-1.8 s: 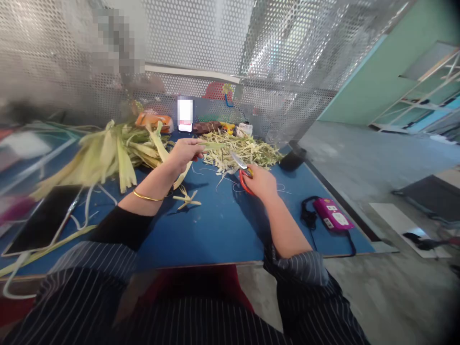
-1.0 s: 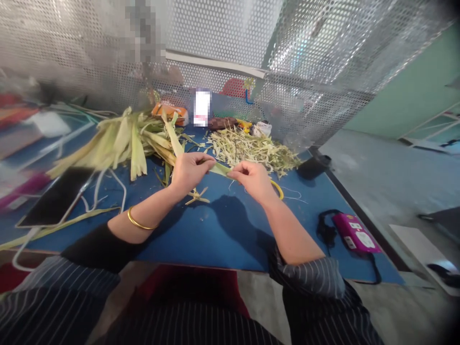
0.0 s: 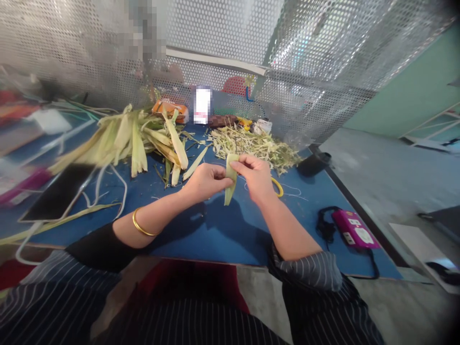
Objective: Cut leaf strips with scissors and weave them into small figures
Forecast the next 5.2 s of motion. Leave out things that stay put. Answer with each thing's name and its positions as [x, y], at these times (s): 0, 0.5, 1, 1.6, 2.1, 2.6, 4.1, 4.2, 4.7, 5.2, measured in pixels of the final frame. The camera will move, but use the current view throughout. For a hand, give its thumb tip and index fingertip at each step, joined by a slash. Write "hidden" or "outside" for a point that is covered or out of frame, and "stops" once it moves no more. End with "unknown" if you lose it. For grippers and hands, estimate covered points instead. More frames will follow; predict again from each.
pale green leaf strip: [231, 176] [237, 163] [233, 160] [237, 159] [234, 160] [237, 165] [230, 178] [231, 178] [227, 179] [228, 177]
right hand: [232, 162]/[236, 167] [240, 157]/[248, 162] [231, 162]/[235, 166] [235, 161]/[241, 166] [232, 164]/[239, 172] [241, 158]/[242, 161] [234, 162]/[235, 161] [234, 162]/[234, 162] [229, 164]/[235, 171] [234, 163]/[235, 168]

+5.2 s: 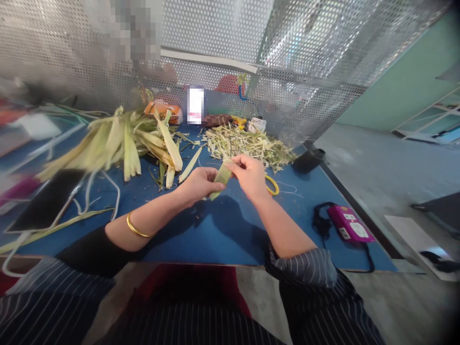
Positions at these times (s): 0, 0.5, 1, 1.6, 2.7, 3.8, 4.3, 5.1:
pale green leaf strip: [222, 177] [225, 173] [253, 151] [212, 157] [217, 157] [220, 156] [213, 152] [218, 153]
left hand: [228, 187]/[221, 185] [226, 185]/[221, 191] [217, 177]/[216, 176] [217, 164]/[213, 168] [224, 169]/[220, 168] [220, 167]/[216, 168] [216, 164]/[210, 165] [221, 165]/[218, 167]
right hand: [227, 163]/[229, 168] [234, 160]/[235, 166] [270, 142]/[267, 147] [222, 179]/[212, 176] [225, 171]/[224, 173] [221, 169]/[227, 168] [225, 169]/[221, 160] [224, 167]/[223, 170]

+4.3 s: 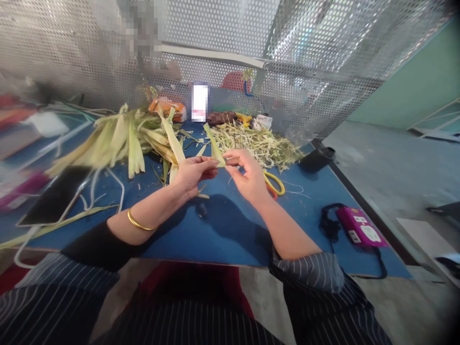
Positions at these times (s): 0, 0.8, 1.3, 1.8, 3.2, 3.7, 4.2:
pale green leaf strip: [216, 149] [221, 151] [229, 145] [224, 148] [218, 150] [214, 152] [224, 149]
left hand: [220, 162]/[213, 163] [224, 163]/[221, 165] [227, 171]/[220, 156] [226, 166]/[222, 166] [222, 163]/[217, 165] [218, 168]/[216, 166] [225, 161]/[222, 167]
right hand: [228, 167]/[225, 157] [227, 165]/[227, 168] [232, 161]/[231, 163] [229, 163]/[229, 166] [230, 166]/[232, 168] [227, 167]/[223, 169] [228, 164]/[228, 167]

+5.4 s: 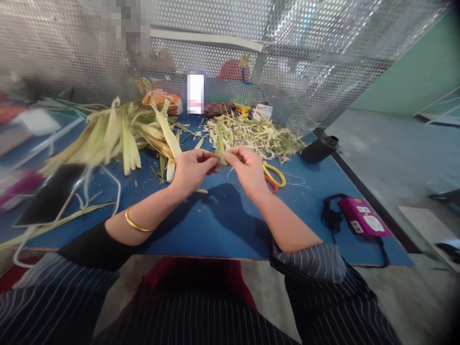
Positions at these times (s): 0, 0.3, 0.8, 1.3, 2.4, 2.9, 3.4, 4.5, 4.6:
right hand: [225, 156]/[226, 158] [224, 158]/[230, 164] [237, 152]/[234, 150] [225, 158]/[231, 154] [227, 158]/[227, 160] [226, 158]/[231, 156] [221, 160]/[227, 163] [228, 157]/[228, 159] [229, 156]/[228, 157]

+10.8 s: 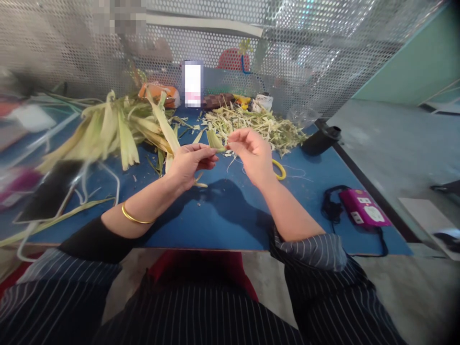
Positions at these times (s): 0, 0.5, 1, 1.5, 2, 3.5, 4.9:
pale green leaf strip: [216, 143] [217, 145] [219, 146] [217, 144] [222, 147] [222, 151] [214, 155]
right hand: [230, 143]/[230, 140] [223, 153]/[225, 154] [226, 150]/[230, 144] [224, 151]/[224, 153] [224, 152]/[228, 150] [226, 151]/[225, 154] [216, 155]/[218, 156]

